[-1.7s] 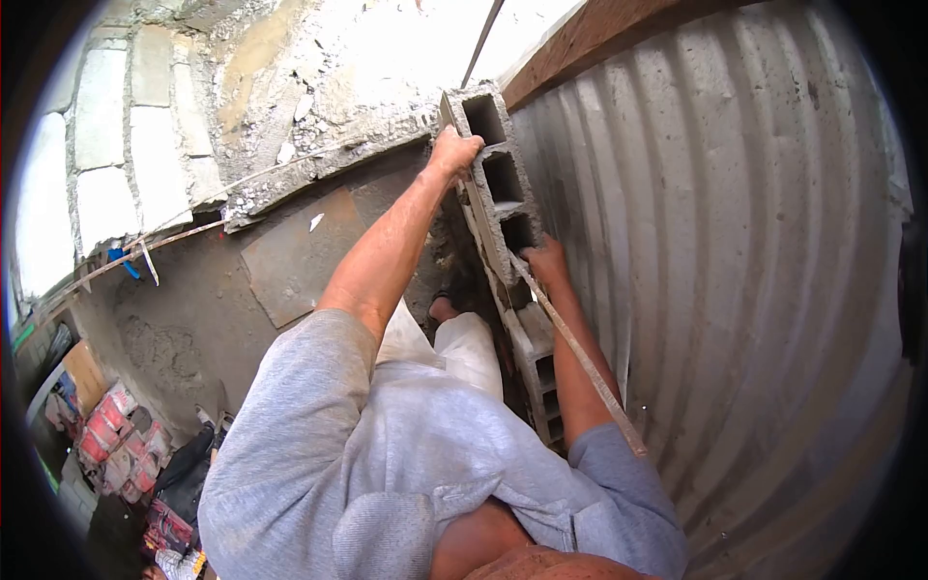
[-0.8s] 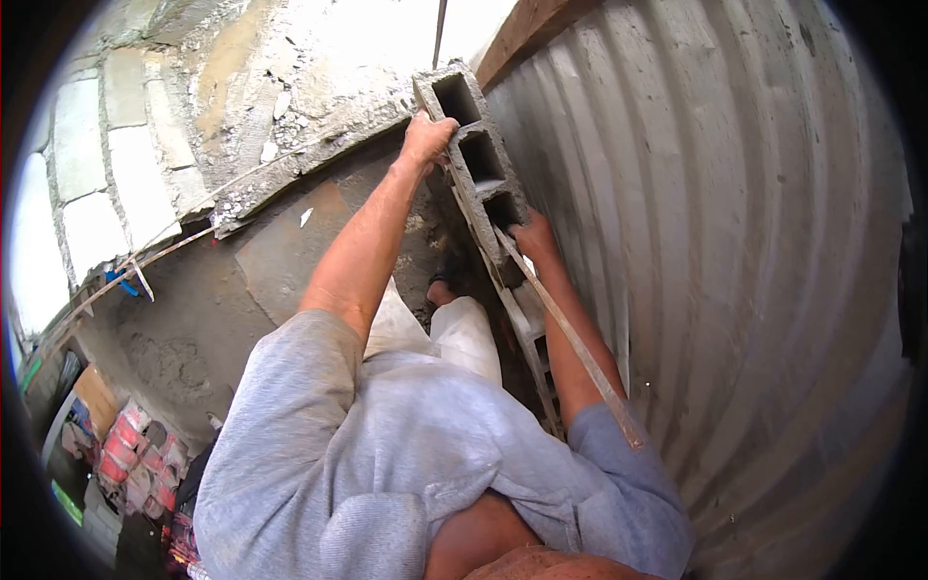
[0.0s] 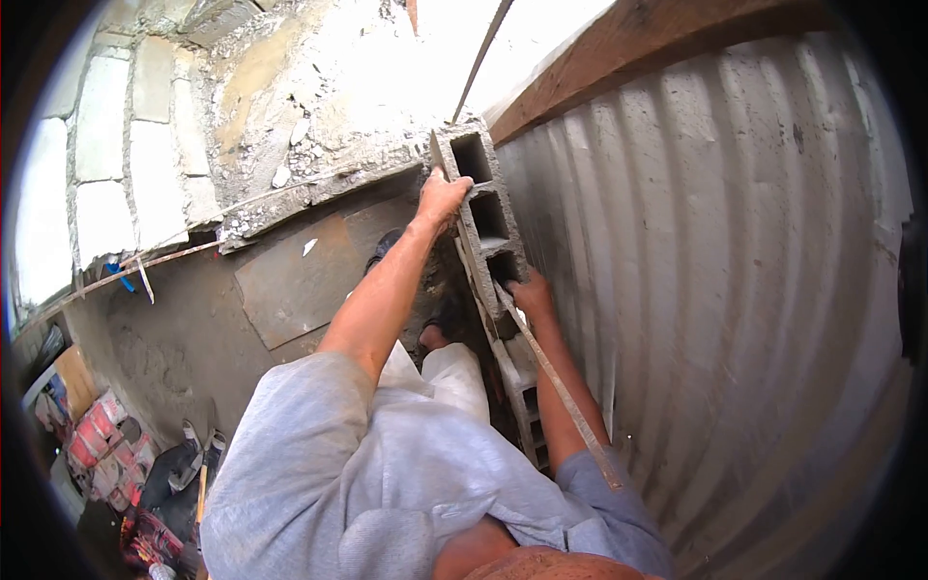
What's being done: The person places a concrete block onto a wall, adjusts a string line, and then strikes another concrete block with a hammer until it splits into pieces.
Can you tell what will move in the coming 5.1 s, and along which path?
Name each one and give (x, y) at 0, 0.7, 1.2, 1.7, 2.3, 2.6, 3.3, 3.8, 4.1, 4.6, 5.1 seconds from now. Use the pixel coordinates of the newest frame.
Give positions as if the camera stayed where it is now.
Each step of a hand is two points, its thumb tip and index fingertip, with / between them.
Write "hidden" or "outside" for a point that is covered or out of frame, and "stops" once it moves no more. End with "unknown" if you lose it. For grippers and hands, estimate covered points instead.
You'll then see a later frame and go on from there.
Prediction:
left hand: (467, 176)/(449, 165) (491, 242)/(465, 222) (496, 260)/(478, 231) (493, 259)/(478, 239) (495, 254)/(466, 232) (477, 232)/(445, 220) (485, 238)/(459, 208) (428, 183)/(419, 191) (419, 154)/(413, 163) (461, 184)/(439, 161) (461, 177)/(438, 155)
right hand: (510, 279)/(522, 262) (506, 277)/(526, 256) (511, 279)/(517, 257) (511, 279)/(517, 257) (506, 277)/(523, 257) (510, 274)/(530, 254) (513, 277)/(526, 261) (547, 321)/(562, 308) (521, 393)/(524, 392) (492, 418)/(490, 422) (491, 417)/(488, 421)

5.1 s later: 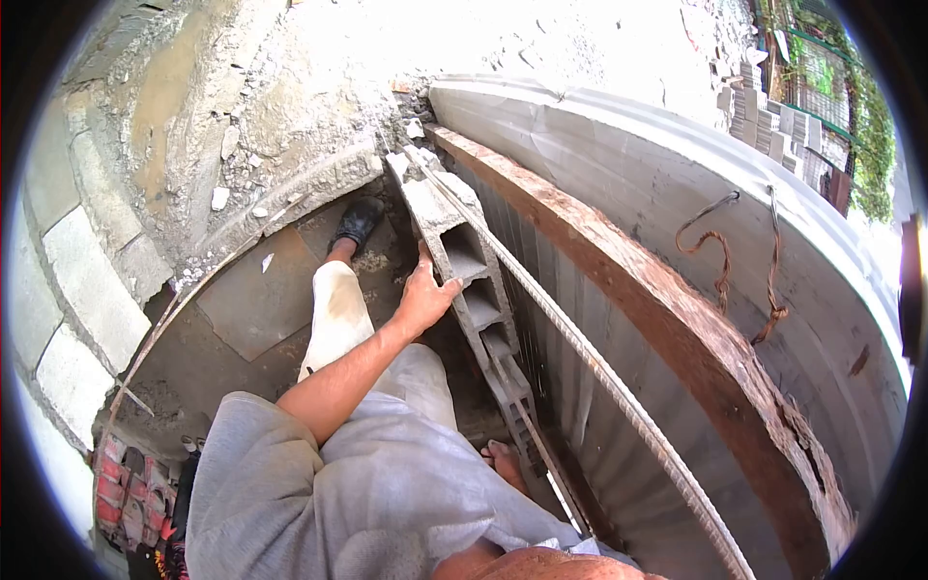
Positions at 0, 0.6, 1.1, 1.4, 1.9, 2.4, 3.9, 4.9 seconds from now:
left hand: (459, 277)/(423, 235) (460, 277)/(417, 234) (460, 310)/(414, 258) (401, 334)/(364, 297) (324, 360)/(306, 339) (341, 276)/(333, 244) (303, 453)/(295, 435) unknown
right hand: (491, 440)/(487, 439) (497, 432)/(493, 429) (505, 431)/(503, 423) (501, 434)/(500, 426) (490, 448)/(489, 440) (426, 472)/(424, 465) (387, 451)/(386, 446) (380, 412)/(376, 396)

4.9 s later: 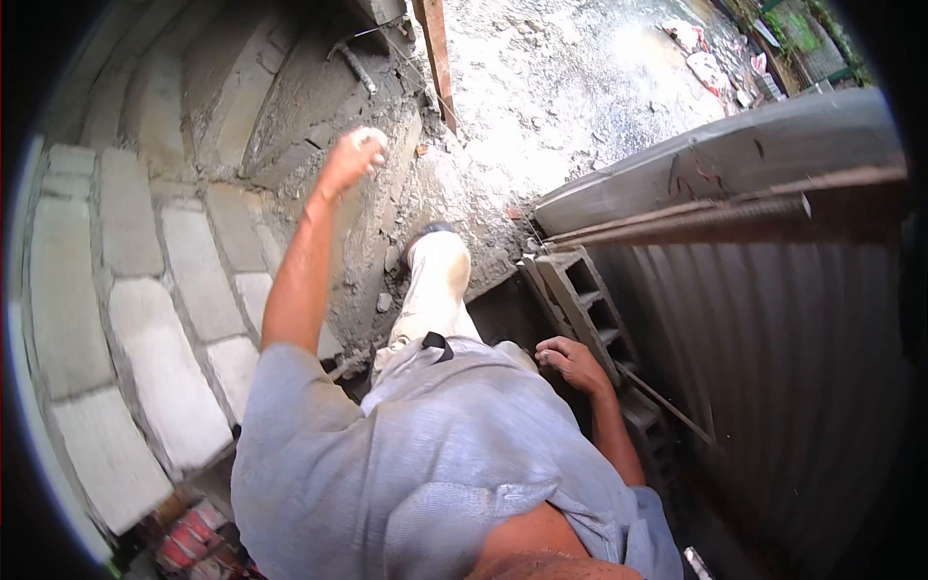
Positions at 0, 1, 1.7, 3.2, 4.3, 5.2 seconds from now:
left hand: (381, 139)/(385, 137) (375, 34)/(370, 38) (444, 189)/(439, 191) (537, 389)/(538, 378) (546, 492)/(545, 485) (541, 562)/(540, 560)
right hand: (545, 353)/(541, 350) (516, 191)/(516, 200) (495, 291)/(502, 299) (367, 481)/(358, 476) (425, 577)/(422, 572) outside

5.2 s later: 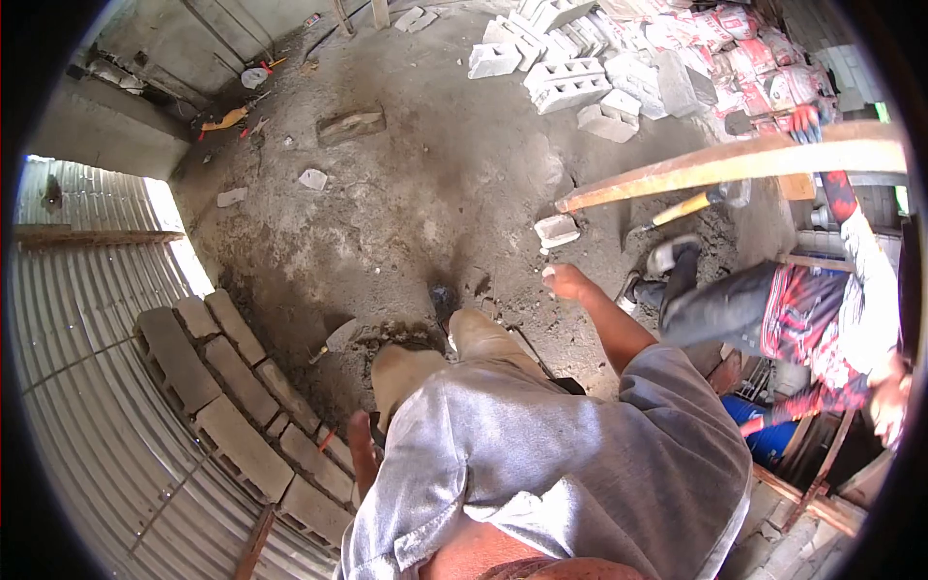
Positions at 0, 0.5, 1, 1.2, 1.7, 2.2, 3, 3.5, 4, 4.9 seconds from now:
left hand: (365, 411)/(367, 412) (312, 302)/(314, 303) (249, 134)/(253, 138) (264, 112)/(271, 116) (340, 20)/(340, 25) outside (487, 45)/(495, 56) (568, 75)/(575, 84) (514, 42)/(519, 53) outside
right hand: (544, 277)/(547, 273) (522, 212)/(521, 209) (480, 121)/(482, 126) (496, 122)/(497, 126) (531, 31)/(531, 36) (446, 65)/(447, 75) (290, 98)/(290, 99) (321, 106)/(324, 104) (315, 58)/(313, 62) (415, 142)/(421, 141)

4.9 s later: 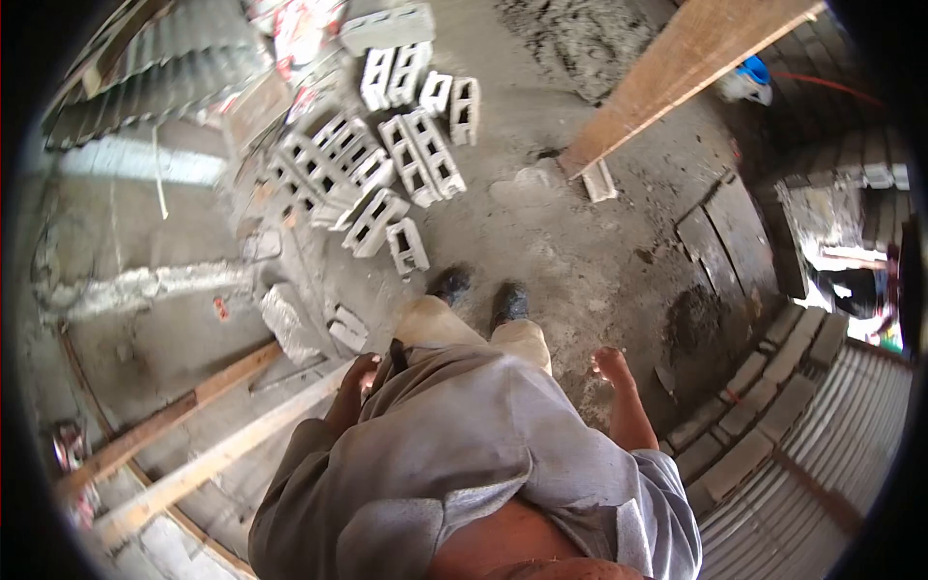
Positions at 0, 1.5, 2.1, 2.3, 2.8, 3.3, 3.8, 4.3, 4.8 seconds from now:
left hand: (382, 354)/(384, 356) (620, 216)/(616, 213) (669, 237)/(665, 236) (698, 240)/(695, 240) (788, 225)/(781, 222) (860, 177)/(852, 175) (884, 183)/(879, 163) stops
right hand: (595, 363)/(591, 356) (485, 428)/(480, 423) (656, 436)/(651, 434) (675, 430)/(671, 429) (731, 395)/(727, 395) (784, 366)/(783, 367) (842, 329)/(839, 329) (852, 305)/(849, 306) (862, 268)/(861, 268)

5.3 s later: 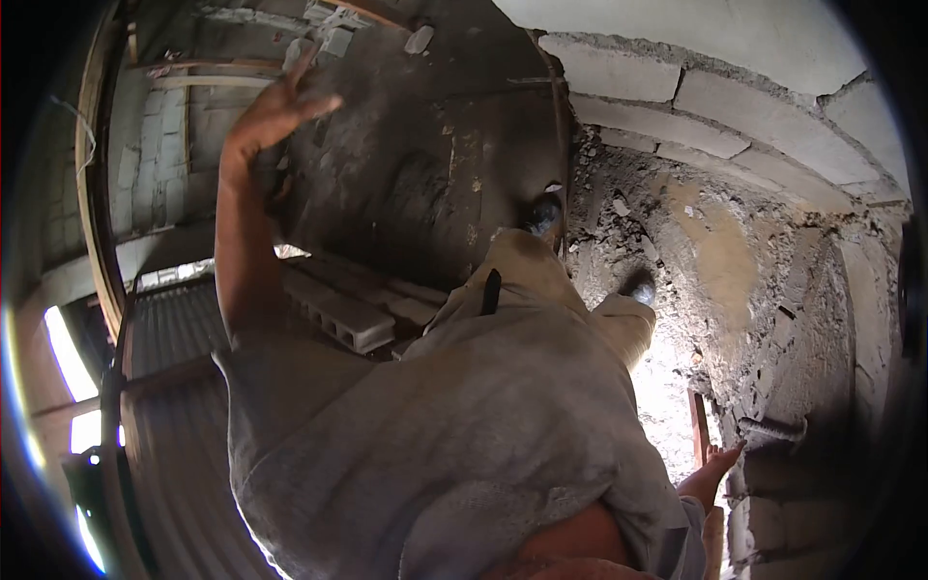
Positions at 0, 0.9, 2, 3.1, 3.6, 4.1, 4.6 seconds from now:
claw hammer: (773, 431) (789, 438) hidden hidden hidden (335, 163) (346, 157)
left hand: (337, 102)/(314, 44) (354, 282)/(339, 276) (381, 274)/(390, 277) (373, 292)/(383, 293) (380, 290)/(391, 292) (432, 279)/(440, 274) (341, 287)/(355, 292)
right hand: (747, 436)/(731, 446) (773, 414)/(765, 420) (559, 252)/(571, 246) (401, 129)/(397, 119) (347, 120)/(344, 112) (331, 145)/(330, 138) (335, 145)/(335, 135)

